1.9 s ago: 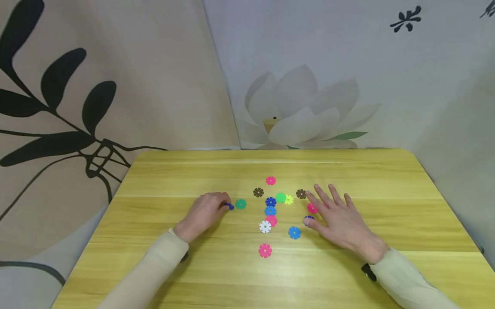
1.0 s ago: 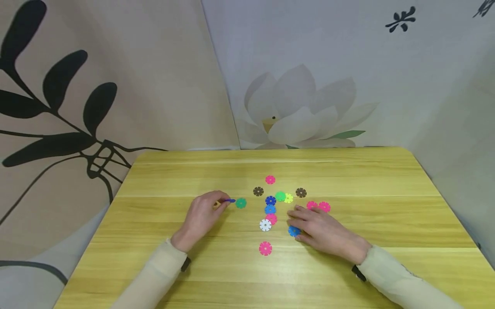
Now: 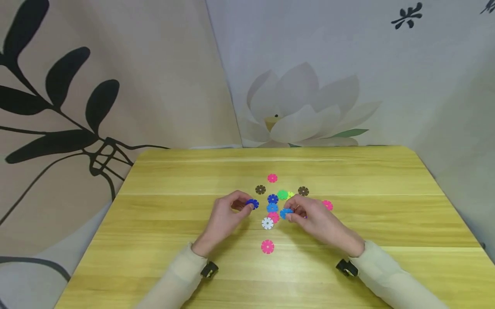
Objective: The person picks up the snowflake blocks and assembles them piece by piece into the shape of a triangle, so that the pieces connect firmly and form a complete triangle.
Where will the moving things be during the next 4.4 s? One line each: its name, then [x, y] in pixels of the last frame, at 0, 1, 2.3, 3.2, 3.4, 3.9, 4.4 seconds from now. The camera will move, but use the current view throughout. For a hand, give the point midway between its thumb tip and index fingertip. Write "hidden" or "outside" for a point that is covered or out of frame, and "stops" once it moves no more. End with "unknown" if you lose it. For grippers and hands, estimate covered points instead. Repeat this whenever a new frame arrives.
dark blue snowflake block: [253, 204] [264, 208] [262, 207] [258, 206] [257, 206] [259, 208] [262, 210]
light blue snowflake block: [286, 214] [273, 208] [273, 207] [268, 205] [268, 206] [270, 208] [272, 211]
dark blue snowflake block: [311, 217] [311, 217] [311, 217] [312, 220] [313, 220] [301, 214] [291, 212]
left hand: [248, 205] [259, 208] [260, 210] [254, 209] [254, 209] [256, 210] [259, 213]
right hand: [281, 216] [272, 213] [287, 206] [306, 221] [306, 222] [295, 215] [286, 214]

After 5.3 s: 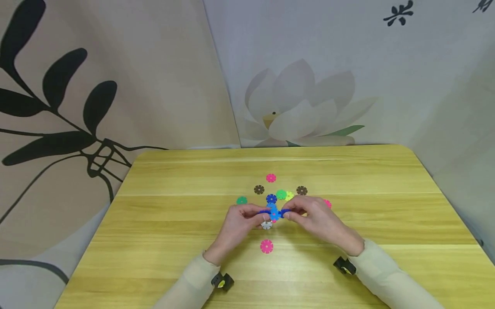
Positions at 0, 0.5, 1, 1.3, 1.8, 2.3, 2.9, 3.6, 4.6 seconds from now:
dark blue snowflake block: [264, 212] [264, 209] [259, 210] [252, 211] [247, 209] [249, 209] [250, 208] [255, 208] [258, 210]
light blue snowflake block: [274, 214] [274, 211] [270, 211] [263, 211] [256, 208] [258, 208] [260, 207] [264, 207] [266, 209]
dark blue snowflake block: [284, 212] [283, 209] [279, 209] [273, 209] [267, 208] [268, 208] [270, 208] [275, 208] [278, 210]
pink snowflake block: hidden hidden hidden hidden [314, 204] [314, 203] [309, 203] [296, 207] [288, 210]
right hand: [279, 215] [277, 213] [274, 213] [280, 207] [313, 200] [309, 205] [303, 205] [292, 206] [282, 210]

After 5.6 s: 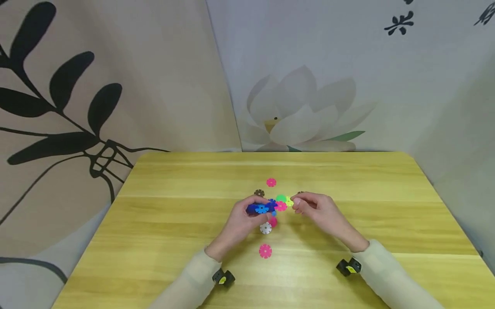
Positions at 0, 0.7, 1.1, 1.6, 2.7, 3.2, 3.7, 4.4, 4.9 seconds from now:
dark blue snowflake block: [253, 209] [248, 211] [252, 210] [251, 212] [255, 214] [257, 214] [255, 207] [262, 181] [255, 181]
light blue snowflake block: [261, 209] [257, 211] [260, 211] [260, 213] [263, 214] [263, 215] [264, 209] [268, 189] [258, 190]
dark blue snowflake block: [271, 207] [267, 208] [270, 209] [270, 210] [273, 213] [274, 213] [274, 209] [272, 198] [262, 199]
pink snowflake block: [281, 206] [277, 208] [280, 208] [280, 211] [284, 214] [284, 217] [283, 212] [276, 208] [266, 210]
pink snowflake block: [325, 210] [325, 210] [328, 211] [309, 212] [294, 214] [292, 216] [292, 214] [278, 218] [269, 218]
left hand: [267, 210] [263, 212] [266, 212] [266, 212] [270, 214] [270, 217] [251, 188] [270, 212] [258, 209]
right hand: [288, 201] [316, 209] [320, 212] [305, 211] [287, 217] [284, 219] [286, 213] [277, 215] [271, 218]

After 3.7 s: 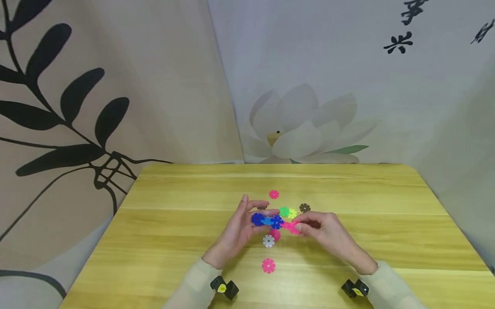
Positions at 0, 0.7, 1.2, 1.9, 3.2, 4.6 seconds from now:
dark blue snowflake block: [258, 220] [265, 193] [257, 193] [247, 193] [259, 197] [254, 191]
light blue snowflake block: [267, 221] [270, 202] [261, 202] [250, 201] [261, 205] [256, 201]
dark blue snowflake block: [277, 222] [274, 210] [264, 211] [253, 210] [264, 214] [258, 210]
pink snowflake block: [286, 225] [278, 221] [269, 223] [255, 220] [266, 226] [259, 222]
pink snowflake block: [295, 227] [281, 231] [272, 231] [258, 228] [268, 234] [261, 230]
pink snowflake block: [268, 266] [268, 266] [268, 266] [268, 264] [279, 231] [271, 230]
left hand: [254, 200] [272, 225] [260, 222] [248, 220] [259, 225] [253, 221]
right hand: [289, 226] [279, 229] [274, 231] [263, 264] [276, 234] [270, 233]

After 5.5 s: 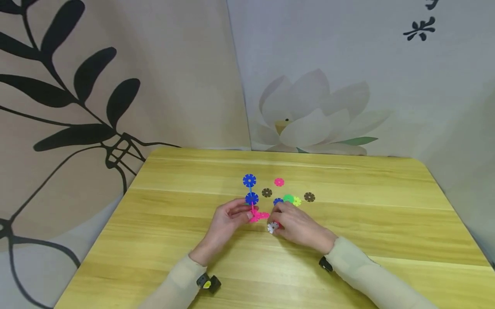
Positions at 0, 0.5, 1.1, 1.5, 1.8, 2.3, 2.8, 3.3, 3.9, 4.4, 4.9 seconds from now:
dark blue snowflake block: [249, 180] [256, 183] [260, 188] [261, 188] [262, 187] [264, 187] [264, 187] [251, 186] [226, 193] [222, 194] [222, 192]
light blue snowflake block: [251, 190] [258, 193] [262, 197] [262, 197] [263, 196] [265, 197] [265, 196] [253, 196] [229, 202] [224, 203] [225, 200]
dark blue snowflake block: [252, 199] [258, 201] [262, 205] [264, 205] [264, 205] [266, 205] [266, 205] [255, 205] [231, 209] stops
pink snowflake block: [253, 209] [259, 211] [263, 214] [264, 214] [265, 215] [266, 215] [266, 214] [257, 214] [232, 216] stops
pink snowflake block: [254, 216] [260, 218] [264, 219] [266, 220] [267, 221] [268, 222] [268, 221] [258, 219] [235, 221] stops
pink snowflake block: [264, 215] [269, 217] [273, 220] [276, 221] [277, 222] [277, 222] [276, 221] [267, 221] [243, 223] stops
white snowflake block: [272, 227] [283, 231] [289, 220] [288, 221] [288, 222] [287, 222] [284, 222] [275, 221] [252, 221] stops
left hand: [247, 208] [253, 210] [258, 214] [258, 214] [258, 214] [258, 214] [258, 213] [259, 215] [237, 217] stops
right hand: [268, 229] [275, 231] [283, 220] [282, 220] [282, 220] [281, 221] [278, 220] [269, 218] [256, 210] [243, 202] [245, 204]

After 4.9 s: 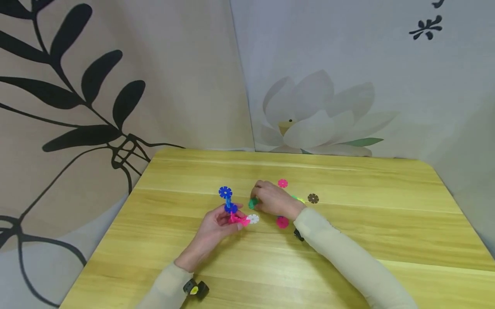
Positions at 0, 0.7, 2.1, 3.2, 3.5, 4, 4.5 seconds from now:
dark blue snowflake block: [225, 192] [234, 187] [250, 177] [259, 178] [260, 177] [265, 175] [257, 180]
light blue snowflake block: [228, 201] [237, 196] [252, 185] [262, 187] [262, 186] [265, 185] [259, 190]
dark blue snowflake block: [231, 208] [240, 204] [255, 194] [264, 196] [263, 196] [265, 194] [259, 199]
pink snowflake block: [233, 215] [242, 211] [257, 202] [266, 204] [265, 204] [265, 204] [260, 208]
pink snowflake block: [234, 220] [244, 216] [259, 208] [267, 211] [266, 211] [266, 212] [260, 215]
pink snowflake block: [244, 221] [253, 217] [269, 211] [276, 214] [275, 215] [276, 215] [270, 214]
white snowflake block: [253, 219] [262, 214] [278, 209] [287, 213] [286, 214] [286, 214] [280, 215]
teal green snowflake block: [253, 203] [269, 201] [298, 207] [298, 212] [296, 215] [294, 215] [289, 217]
left hand: [238, 216] [247, 212] [260, 203] [269, 206] stops
right hand: [248, 205] [265, 201] [293, 209] [295, 214] [294, 216] [291, 216] [286, 218]

